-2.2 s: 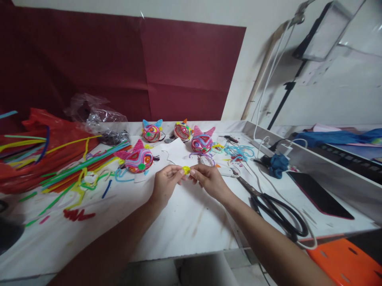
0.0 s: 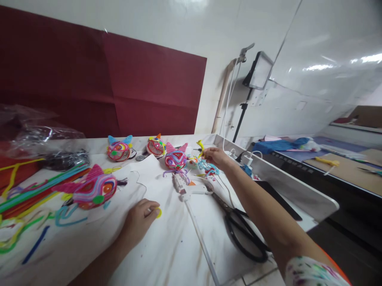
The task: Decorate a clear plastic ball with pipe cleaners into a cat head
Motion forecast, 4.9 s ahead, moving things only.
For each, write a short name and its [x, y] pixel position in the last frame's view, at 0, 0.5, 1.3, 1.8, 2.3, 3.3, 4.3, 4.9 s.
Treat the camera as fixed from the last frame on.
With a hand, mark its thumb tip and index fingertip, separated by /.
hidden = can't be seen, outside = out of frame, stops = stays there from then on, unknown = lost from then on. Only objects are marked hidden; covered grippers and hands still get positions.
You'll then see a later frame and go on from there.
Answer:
yellow pipe cleaner coil: [159, 213] [157, 215] [152, 221] stops
long yellow pipe cleaner: [201, 147] [159, 201] [165, 200] [148, 205] [154, 198] [162, 193] [148, 213] [151, 208]
left hand: [159, 210]/[160, 209] [167, 212]/[164, 207] [159, 203]/[153, 212] [159, 206]/[153, 201] [140, 201]/[142, 194] [131, 192]/[142, 186] [149, 203]/[153, 210] [151, 205]/[152, 214]
right hand: [203, 152]/[202, 154] [165, 209]/[170, 204] [191, 185]/[186, 188] [171, 206]/[169, 210] [181, 202]/[174, 204] [184, 218]/[178, 195] [150, 212]/[162, 204] [162, 196]/[160, 201]

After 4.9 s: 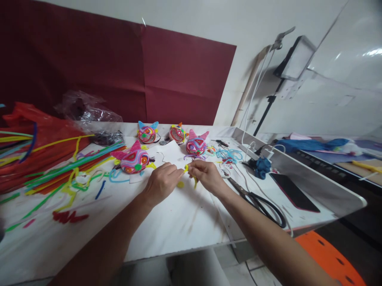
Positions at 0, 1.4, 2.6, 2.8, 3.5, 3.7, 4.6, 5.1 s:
long yellow pipe cleaner: [186, 168] [186, 170] [185, 169] [184, 168] [185, 172] [184, 172] [190, 175] [189, 172]
right hand: [188, 167]/[186, 172] [189, 165]/[193, 167] [190, 175]/[191, 174] [190, 172]/[188, 173] [189, 176]/[187, 178] [186, 175]/[183, 176] [189, 172]/[192, 180] [184, 180]/[190, 181]

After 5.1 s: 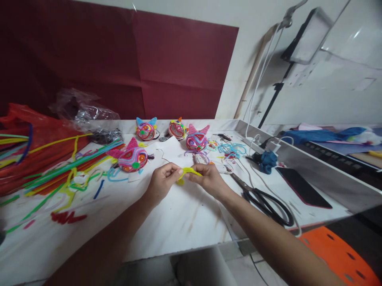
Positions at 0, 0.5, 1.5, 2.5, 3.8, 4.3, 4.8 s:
long yellow pipe cleaner: [187, 170] [187, 168] [182, 163] [182, 163] [170, 161] [177, 166] [182, 172]
left hand: [184, 171]/[182, 174] [185, 172]/[181, 174] [173, 164]/[171, 169] [169, 160]/[172, 161] [157, 157]/[160, 161] [175, 163]/[177, 158] [176, 167]/[180, 168]
right hand: [182, 179]/[189, 179] [187, 174]/[192, 177] [208, 161]/[208, 168] [202, 166]/[203, 169] [209, 165]/[212, 169] [202, 167]/[202, 170] [183, 168]/[185, 177]

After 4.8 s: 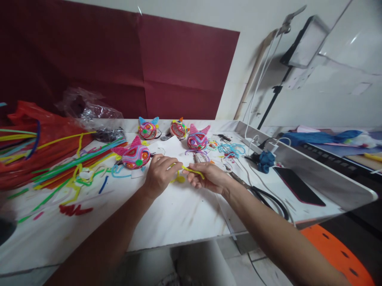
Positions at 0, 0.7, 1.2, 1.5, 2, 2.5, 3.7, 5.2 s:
long yellow pipe cleaner: [184, 168] [180, 168] [178, 187] [173, 177] [182, 161] [181, 158] [154, 205] [163, 206]
left hand: [178, 164]/[182, 165] [178, 165]/[179, 170] [191, 173]/[185, 176] [185, 171]/[181, 175] [177, 173]/[175, 171] [164, 164]/[163, 167] [190, 182]/[189, 191] [186, 184]/[189, 191]
right hand: [185, 165]/[187, 173] [186, 171]/[184, 179] [187, 172]/[187, 179] [202, 158]/[198, 161] [208, 158]/[211, 163] [205, 166]/[212, 171] [198, 188]/[193, 191] [201, 188]/[197, 192]

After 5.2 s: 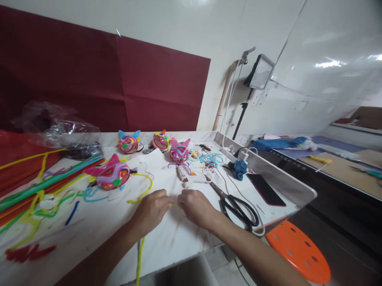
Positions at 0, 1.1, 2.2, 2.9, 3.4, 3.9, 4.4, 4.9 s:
long yellow pipe cleaner: [143, 230] [141, 199] [134, 206] [136, 207] [135, 208] [139, 208] [137, 206] [137, 203]
left hand: [168, 202]/[171, 209] [147, 177]/[149, 180] [139, 179]/[142, 183] [137, 184]/[139, 188] [136, 185]/[138, 188] [136, 188]/[141, 188] [138, 183]/[140, 185] [138, 181]/[143, 181]
right hand: [183, 204]/[180, 208] [200, 162]/[201, 164] [197, 153]/[198, 154] [193, 154]/[195, 153] [198, 149]/[197, 151] [196, 159]/[202, 163] [198, 171]/[202, 172] [201, 169]/[201, 172]

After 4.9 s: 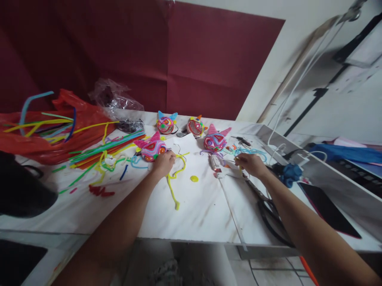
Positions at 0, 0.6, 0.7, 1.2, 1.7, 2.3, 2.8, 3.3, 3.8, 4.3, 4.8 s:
long yellow pipe cleaner: [171, 177] [169, 175] [169, 175] [171, 175] [169, 175] [173, 168] [173, 168] [170, 182] [169, 177] [167, 176] [172, 177]
short yellow pipe cleaner: [240, 165] [243, 169] [243, 168] [244, 170] [235, 167] [211, 169] [202, 169] [220, 167] [230, 169] stops
left hand: [172, 158]/[176, 160] [171, 151]/[173, 152] [171, 152]/[173, 154] [173, 155]/[173, 160] [173, 157]/[176, 158] [210, 181]/[201, 180] [193, 174]/[195, 175] [180, 164]/[182, 164] [171, 158]/[171, 162] [167, 155]/[170, 154] [178, 157]/[178, 157]
right hand: [237, 161]/[236, 165] [239, 165]/[237, 167] [239, 165]/[236, 167] [239, 164]/[238, 168] [228, 168]/[231, 169] [200, 174]/[204, 172] [198, 170]/[203, 171] [221, 159]/[222, 165] [235, 162]/[231, 166] [239, 174]/[236, 177] [231, 157]/[231, 157]

